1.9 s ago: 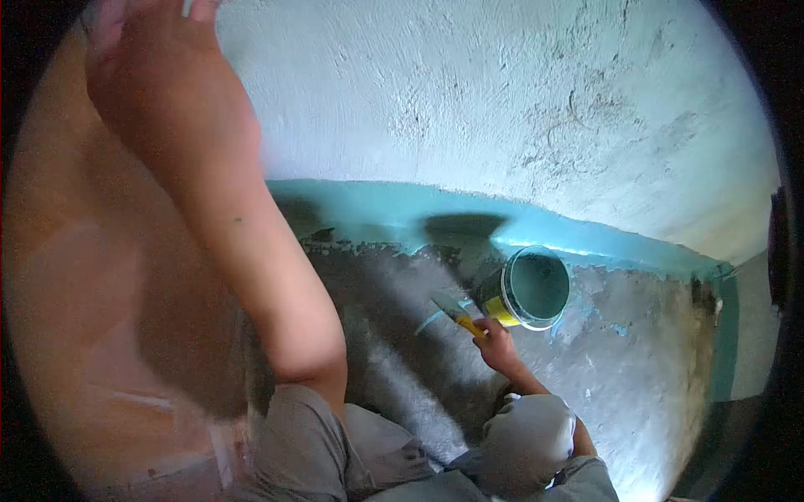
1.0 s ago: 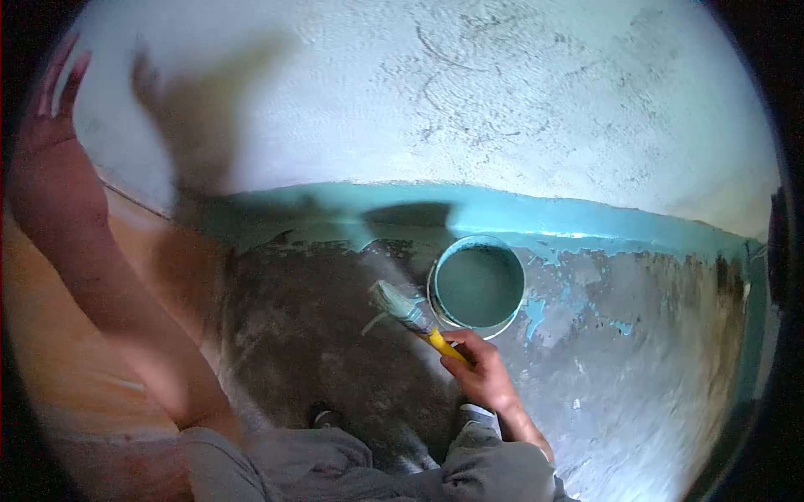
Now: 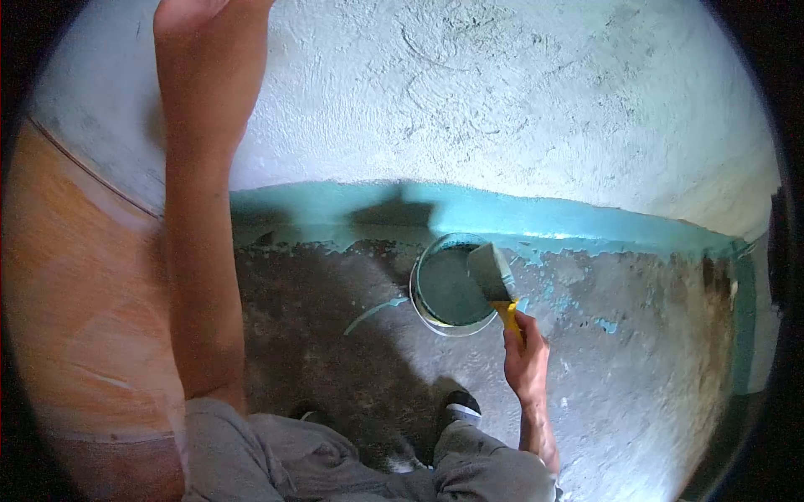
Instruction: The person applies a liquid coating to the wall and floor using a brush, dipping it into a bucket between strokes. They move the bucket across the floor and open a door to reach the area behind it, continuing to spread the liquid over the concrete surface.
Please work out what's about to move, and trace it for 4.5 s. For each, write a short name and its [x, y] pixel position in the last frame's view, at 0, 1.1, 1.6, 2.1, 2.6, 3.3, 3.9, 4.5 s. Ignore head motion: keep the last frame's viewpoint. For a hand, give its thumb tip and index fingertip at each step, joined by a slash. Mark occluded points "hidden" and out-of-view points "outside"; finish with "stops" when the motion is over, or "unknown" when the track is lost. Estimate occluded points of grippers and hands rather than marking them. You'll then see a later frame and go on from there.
wide paintbrush with yellow handle: [500, 297] [504, 293] [504, 311] [524, 320] [516, 289] [538, 314] [523, 278] [523, 305]
left hand: outside outside outside outside outside outside outside [280, 13]/outside
right hand: [510, 331]/[517, 315] [519, 325]/[521, 311] [534, 339]/[520, 318] [557, 345]/[543, 327] [541, 316]/[535, 303] [563, 316]/[556, 323] [549, 300]/[550, 281] [551, 323]/[548, 311]

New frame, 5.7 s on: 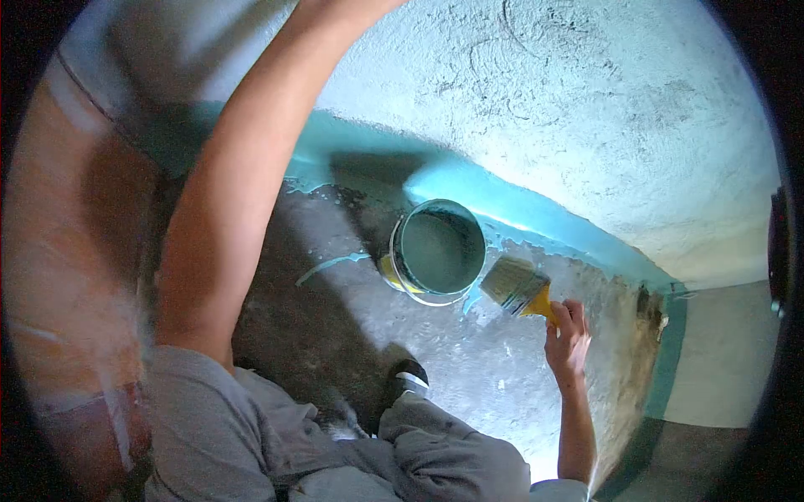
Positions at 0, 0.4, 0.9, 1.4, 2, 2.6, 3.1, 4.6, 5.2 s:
wide paintbrush with yellow handle: [531, 296] [526, 307] [522, 304] [491, 273] [484, 272] [484, 273] [489, 272] hidden [383, 291]
orange and reddish-brown door: [85, 270] [85, 270] [85, 270] [85, 270] [85, 270] [85, 270] [85, 270] [85, 270] [37, 367]
right hand: [551, 323]/[554, 305] [507, 338]/[510, 318] [503, 337]/[504, 318] [497, 308]/[490, 307] [493, 308]/[490, 298] [498, 311]/[497, 300] [505, 307]/[504, 301] unknown

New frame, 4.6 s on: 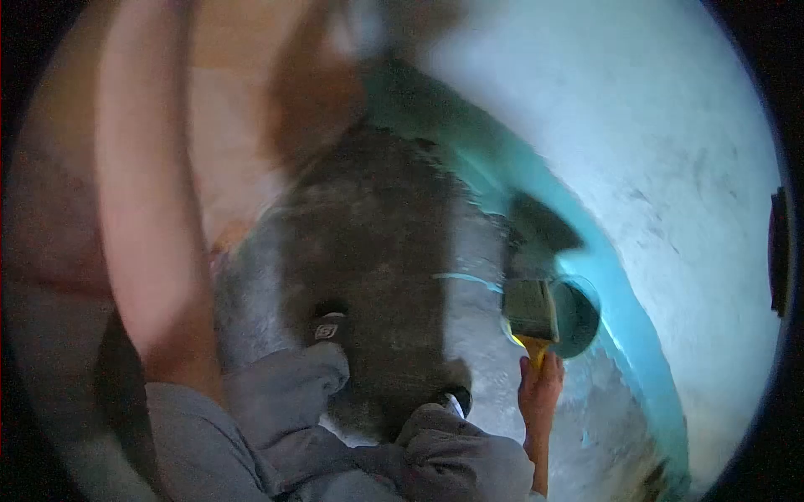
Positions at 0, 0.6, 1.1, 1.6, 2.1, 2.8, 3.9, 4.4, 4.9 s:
wide paintbrush with yellow handle: hidden [510, 322] [517, 322] [516, 332] [579, 362] [591, 350] [570, 330] [585, 344] [571, 335]
orange and reddish-brown door: [220, 125] [177, 150] [170, 133] [161, 137] [167, 115] [176, 111] [194, 106] [209, 100] [176, 107]

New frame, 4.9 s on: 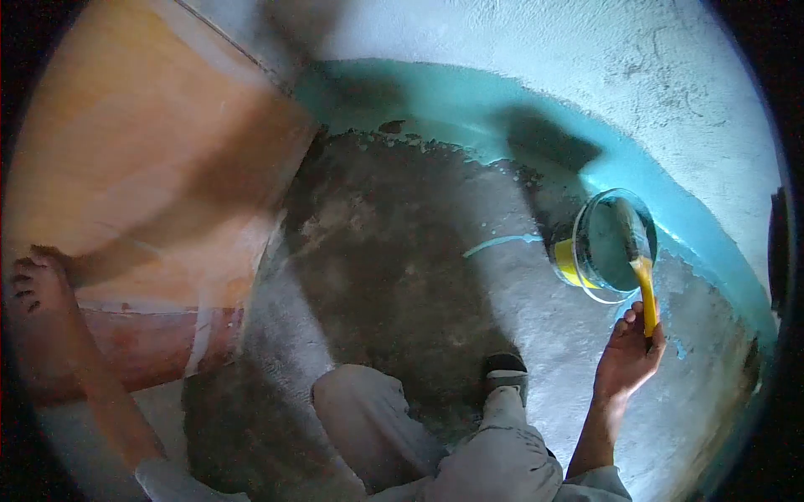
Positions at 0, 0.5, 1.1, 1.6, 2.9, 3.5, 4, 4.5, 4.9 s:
wide paintbrush with yellow handle: [641, 261] [374, 163] [343, 144] [336, 145] [331, 150] [338, 152] [312, 177] [330, 147] [328, 157]
orange and reddish-brown door: [144, 207] [167, 205] [186, 208] [186, 209] [178, 203] stops
right hand: [663, 324]/[652, 296] [383, 188]/[387, 174] [336, 162]/[345, 153] [329, 162]/[340, 153] [335, 160]/[337, 150] [333, 169]/[342, 160] [318, 182]/[317, 175] [332, 153]/[336, 147] [327, 169]/[333, 159]

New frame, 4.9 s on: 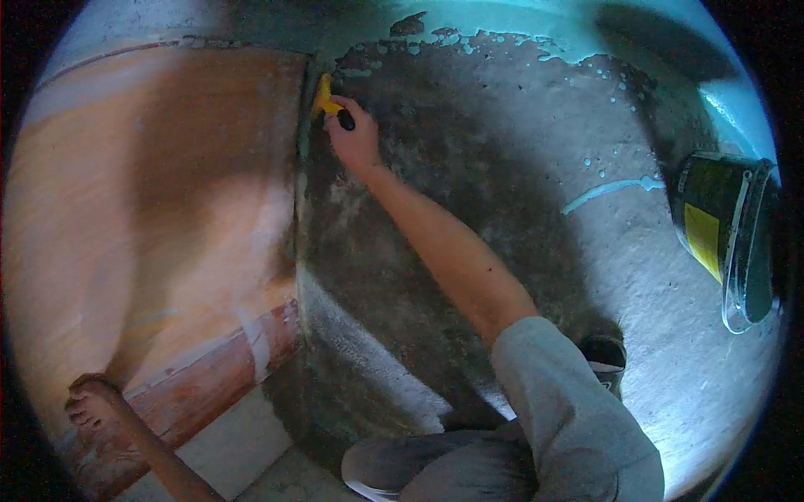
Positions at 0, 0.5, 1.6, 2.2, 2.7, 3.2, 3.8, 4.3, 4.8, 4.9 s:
wide paintbrush with yellow handle: [325, 98] [336, 70] [422, 42] [586, 306] [550, 402] [500, 446] [327, 42] [528, 59] [290, 54] [289, 51]
orange and reddish-brown door: [163, 245] [164, 244] [155, 270] [109, 352] [113, 337] [124, 334] [167, 311] [201, 288] [213, 288] [213, 291]
left hand: [67, 412]/[54, 391] [67, 412]/[53, 392] [80, 389]/[69, 397] [121, 454]/[125, 468] [161, 464]/[166, 464] [178, 468]/[183, 466] [201, 476]/[207, 476] [206, 477]/[211, 477] [201, 472]/[207, 473] [201, 470]/[207, 471]
right hand: [330, 115]/[334, 97] [342, 83]/[349, 68] [448, 48]/[445, 40] [639, 357]/[625, 322] [600, 447]/[599, 408] [535, 462]/[525, 470] [329, 19]/[359, 21] [491, 3]/outside [266, 41]/[282, 23] [277, 34]/[293, 20]

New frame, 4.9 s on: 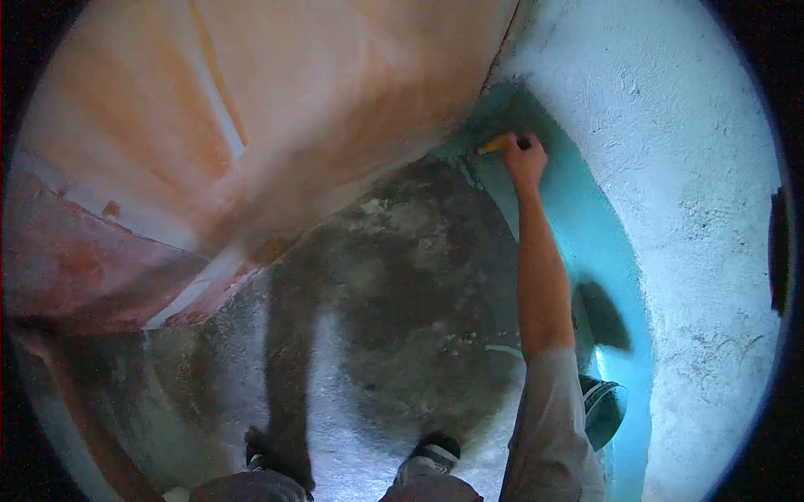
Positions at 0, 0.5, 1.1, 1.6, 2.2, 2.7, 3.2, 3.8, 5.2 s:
wide paintbrush with yellow handle: [494, 144] [569, 302] [487, 377] [450, 436] outside [622, 467] [611, 477] [601, 480] outside
orange and reddish-brown door: [220, 144] [110, 242] hidden [77, 274] [208, 381] hidden hidden hidden [675, 298]
right hand: [508, 136]/[515, 140] [587, 321]/[587, 311] [487, 393]/[486, 388] [459, 484]/[463, 465] outside [592, 490]/[606, 483] [585, 498]/[598, 490] [566, 493]/[566, 491] outside

